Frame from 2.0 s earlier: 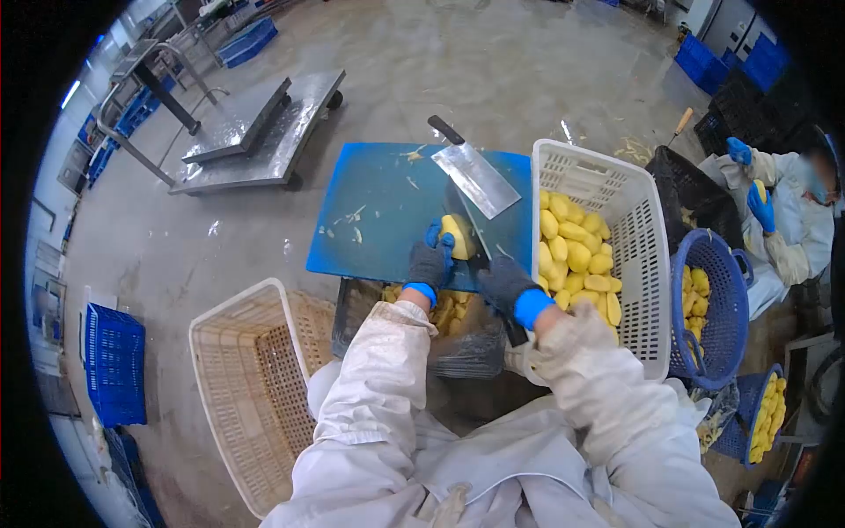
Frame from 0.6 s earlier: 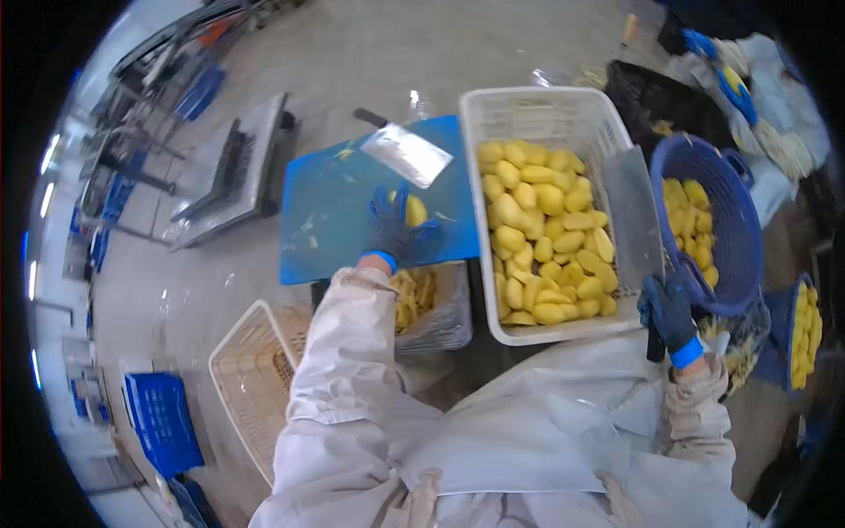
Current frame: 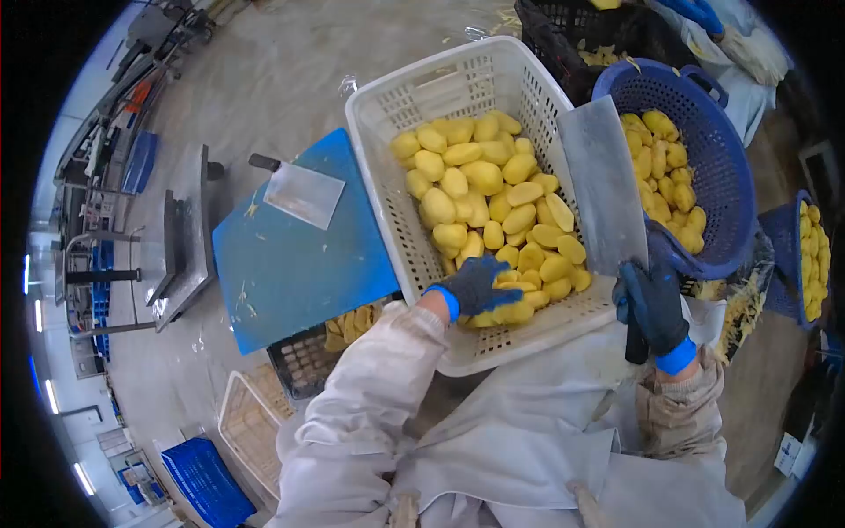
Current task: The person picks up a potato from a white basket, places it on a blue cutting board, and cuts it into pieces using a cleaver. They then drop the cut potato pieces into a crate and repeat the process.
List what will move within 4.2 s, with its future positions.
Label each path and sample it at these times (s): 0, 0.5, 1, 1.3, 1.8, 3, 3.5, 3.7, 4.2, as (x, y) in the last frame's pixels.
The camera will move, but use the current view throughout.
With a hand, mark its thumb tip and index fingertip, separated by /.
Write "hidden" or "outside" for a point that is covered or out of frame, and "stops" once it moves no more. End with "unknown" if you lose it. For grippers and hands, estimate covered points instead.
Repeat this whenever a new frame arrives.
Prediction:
large steel cleaver: (605, 191) (605, 184) (610, 192) (609, 193) (608, 188) (595, 191) (440, 241) (328, 283) (301, 278)
long peeled potato: hidden hidden hidden hidden hidden (474, 204) (315, 265) (316, 269) (311, 276)
left hand: (507, 295)/(503, 270) (545, 283)/(529, 279) (463, 225)/(448, 210) (470, 235)/(443, 226) (507, 243)/(500, 236) (469, 208)/(476, 197) (307, 261)/(292, 256) (303, 272)/(286, 257) (300, 275)/(283, 255)
right hand: (622, 264)/(620, 267) (625, 258)/(621, 259) (628, 264)/(627, 265) (631, 266)/(626, 263) (632, 265)/(623, 255) (621, 267)/(617, 267) (493, 316)/(490, 313) (379, 344)/(379, 335) (331, 323)/(345, 311)

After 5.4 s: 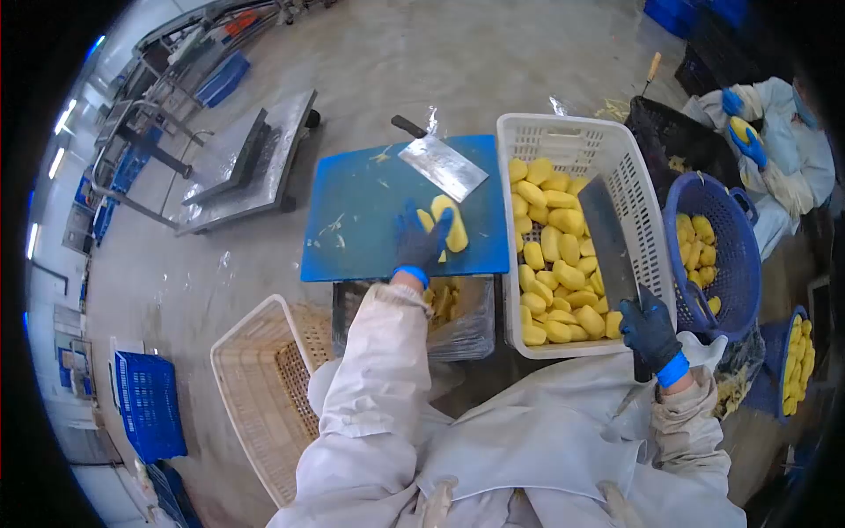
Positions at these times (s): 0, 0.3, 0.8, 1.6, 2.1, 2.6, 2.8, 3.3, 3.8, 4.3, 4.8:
large steel cleaver: (609, 244) (649, 239) (674, 237) (576, 230) (463, 231) (445, 218) (428, 204) (547, 240) (447, 273) (412, 257) (616, 270)
peeled potato with dark core: hidden hidden hidden (454, 235) (443, 239) (446, 238) (432, 233) (430, 239) (415, 247) (411, 241) (419, 235)
left hand: (450, 223)/(417, 201) (472, 221)/(451, 199) (584, 291)/(588, 264) (452, 229)/(435, 216) (434, 224)/(431, 219) (436, 228)/(426, 222) (435, 232)/(422, 222) (436, 247)/(412, 221) (406, 264)/(398, 253) (408, 260)/(394, 248) (449, 274)/(437, 272)
right hand: (620, 303)/(618, 293) (656, 292)/(655, 289) (674, 283)/(673, 283) (587, 293)/(586, 288) (481, 289)/(494, 281) (459, 268)/(472, 260) (446, 255)/(456, 249) (561, 312)/(564, 304) (485, 324)/(492, 312) (460, 299)/(462, 287) (608, 335)/(608, 331)

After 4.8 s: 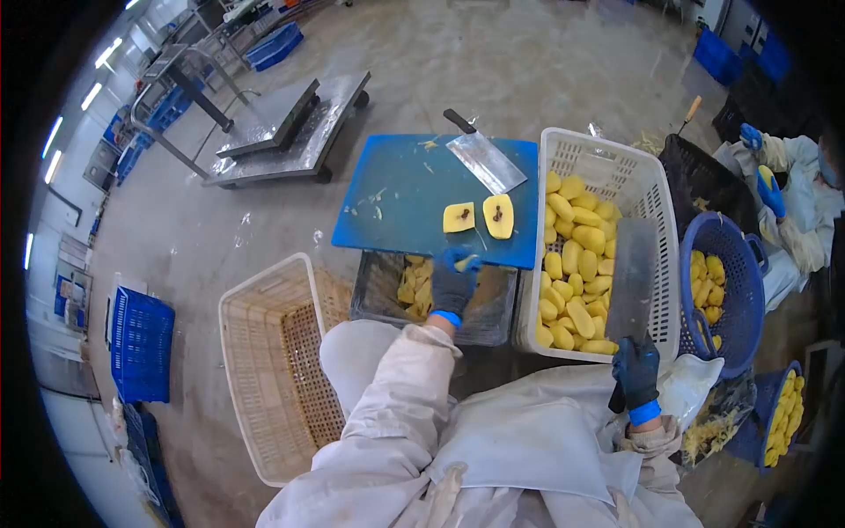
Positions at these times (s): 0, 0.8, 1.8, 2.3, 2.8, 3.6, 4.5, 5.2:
large steel cleaver: (632, 280) (628, 280) (509, 248) (464, 231) (443, 229) (505, 220) (445, 248) (499, 218)
peeled potato with dark core: (458, 218) (435, 303) hidden hidden hidden hidden hidden hidden
potato half with dark core: (498, 216) (498, 216) (455, 234) (454, 229) (453, 228) (448, 219) stops
cut potato piece: hidden hidden hidden hidden hidden (436, 231) (423, 231) (420, 242)
left hand: (479, 259)/(468, 256) (453, 275)/(462, 244) (441, 232)/(439, 221) (435, 224)/(432, 216) (435, 228)/(434, 222) (434, 240)/(432, 222) (424, 239)/(413, 233) (425, 247)/(413, 234)
right hand: (618, 339)/(618, 336) (619, 337)/(619, 333) (526, 304)/(532, 300) (501, 281)/(506, 271) (493, 263)/(495, 261) (529, 275)/(530, 269) (494, 279)/(492, 272) (531, 271)/(531, 264)

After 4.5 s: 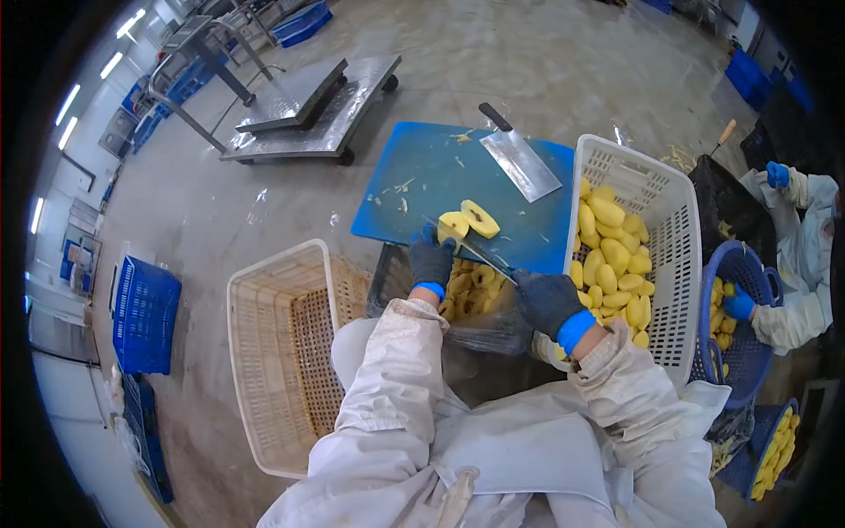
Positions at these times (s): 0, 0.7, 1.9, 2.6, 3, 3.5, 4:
large steel cleaver: (475, 252) (537, 229) (697, 293) (700, 303) (694, 307) (697, 301) (640, 267)
cut potato piece: (450, 230) (447, 241) (469, 210) hidden hidden hidden hidden
long peeled potato: hidden hidden hidden hidden hidden (610, 281) (482, 216)
left hand: (451, 239)/(440, 231) (451, 247)/(440, 232) (481, 216)/(475, 199) (602, 273)/(598, 264) (617, 269)/(605, 263) (623, 269)/(623, 270) (479, 215)/(459, 191)
right hand: (523, 291)/(521, 283) (565, 289)/(564, 280) (686, 340)/(686, 336) (692, 348)/(689, 346) (691, 347)/(688, 346) (693, 341)/(690, 340) (642, 328)/(640, 323)

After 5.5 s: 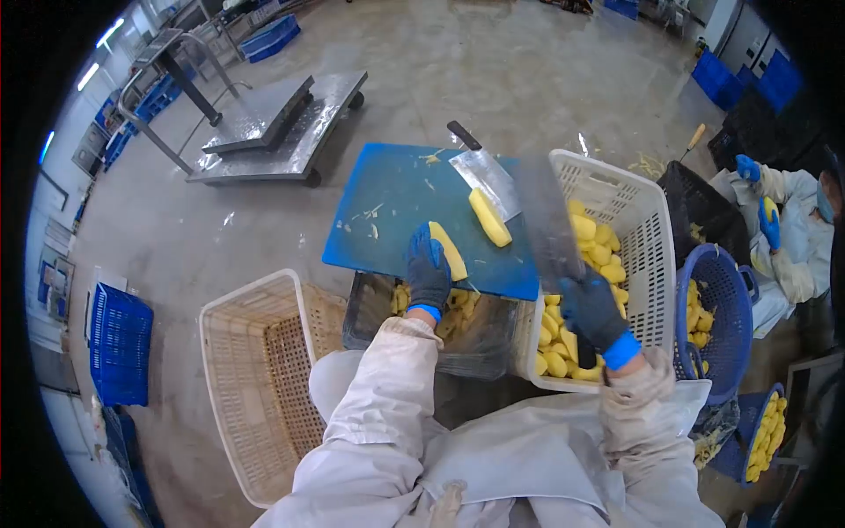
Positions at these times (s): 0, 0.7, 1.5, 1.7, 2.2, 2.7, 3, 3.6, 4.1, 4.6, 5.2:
large steel cleaver: (547, 222) (654, 296) (681, 301) (675, 307) (670, 293) (663, 306) (661, 302) (555, 264) (490, 240) (467, 223) (542, 294)
long peeled potato: (448, 251) (485, 244) (572, 344) (572, 344) (572, 344) (572, 344) (572, 344) hidden hidden hidden hidden
long potato half: (490, 218) (502, 215) (596, 297) stops
large peeled potato: hidden hidden hidden hidden hidden (558, 278) (571, 271) (470, 251) (466, 251) (467, 246) (450, 260)
left hand: (440, 245)/(424, 224) (511, 223)/(487, 188) (559, 281)/(554, 274) (571, 280)/(565, 261) (566, 271)/(562, 265) (563, 275)/(554, 263) (583, 270)/(575, 261) (456, 224)/(450, 214) (451, 227)/(443, 217) (455, 232)/(442, 221) (433, 247)/(426, 238)
right hand: (561, 282)/(554, 271) (652, 346)/(650, 346) (676, 344)/(673, 344) (673, 349)/(670, 349) (667, 339)/(664, 337) (662, 348)/(659, 346) (660, 345)/(656, 344) (567, 328)/(564, 324) (503, 295)/(513, 291) (474, 278)/(483, 277) (553, 359)/(554, 347)

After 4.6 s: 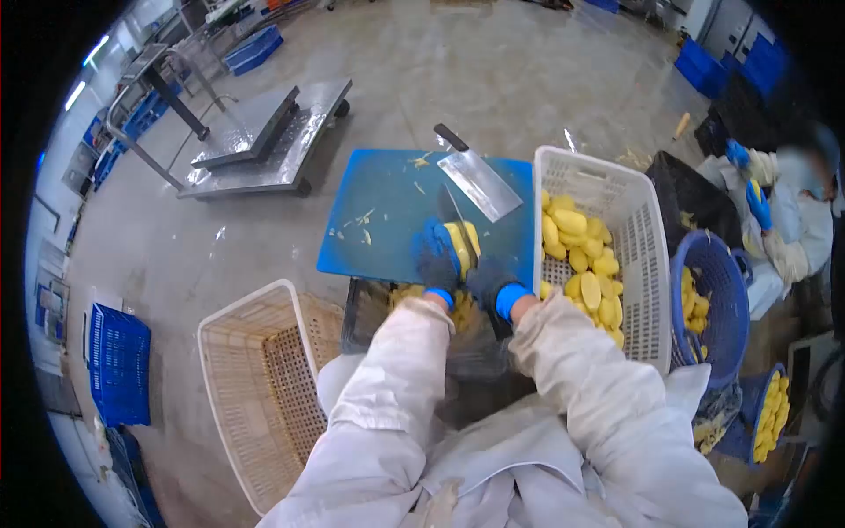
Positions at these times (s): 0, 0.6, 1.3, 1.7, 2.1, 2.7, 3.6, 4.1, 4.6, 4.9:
large steel cleaver: (458, 224) (536, 290) (500, 295) (481, 281) (472, 282) (478, 277) (459, 245) (493, 242) (456, 260) (440, 249)
large peeled potato: (459, 247) (444, 262) (441, 259) (437, 260) (429, 257) (430, 250) (431, 247) (428, 246) (424, 247) (421, 247)
left hand: (447, 233)/(433, 224) (426, 250)/(419, 241) (428, 269)/(422, 244) (455, 281)/(409, 256) (432, 281)/(405, 255) (415, 262)/(402, 234) (430, 254)/(411, 237) (440, 261)/(418, 239) (424, 271)/(413, 256) (423, 270)/(413, 255)
right hand: (468, 277)/(477, 276) (552, 352)/(552, 341) (530, 353)/(534, 347) (513, 337)/(515, 318) (505, 335)/(506, 314) (507, 333)/(508, 316) (472, 292)/(481, 289) (506, 293)/(509, 285) (474, 310)/(482, 306) (450, 301)/(460, 296)

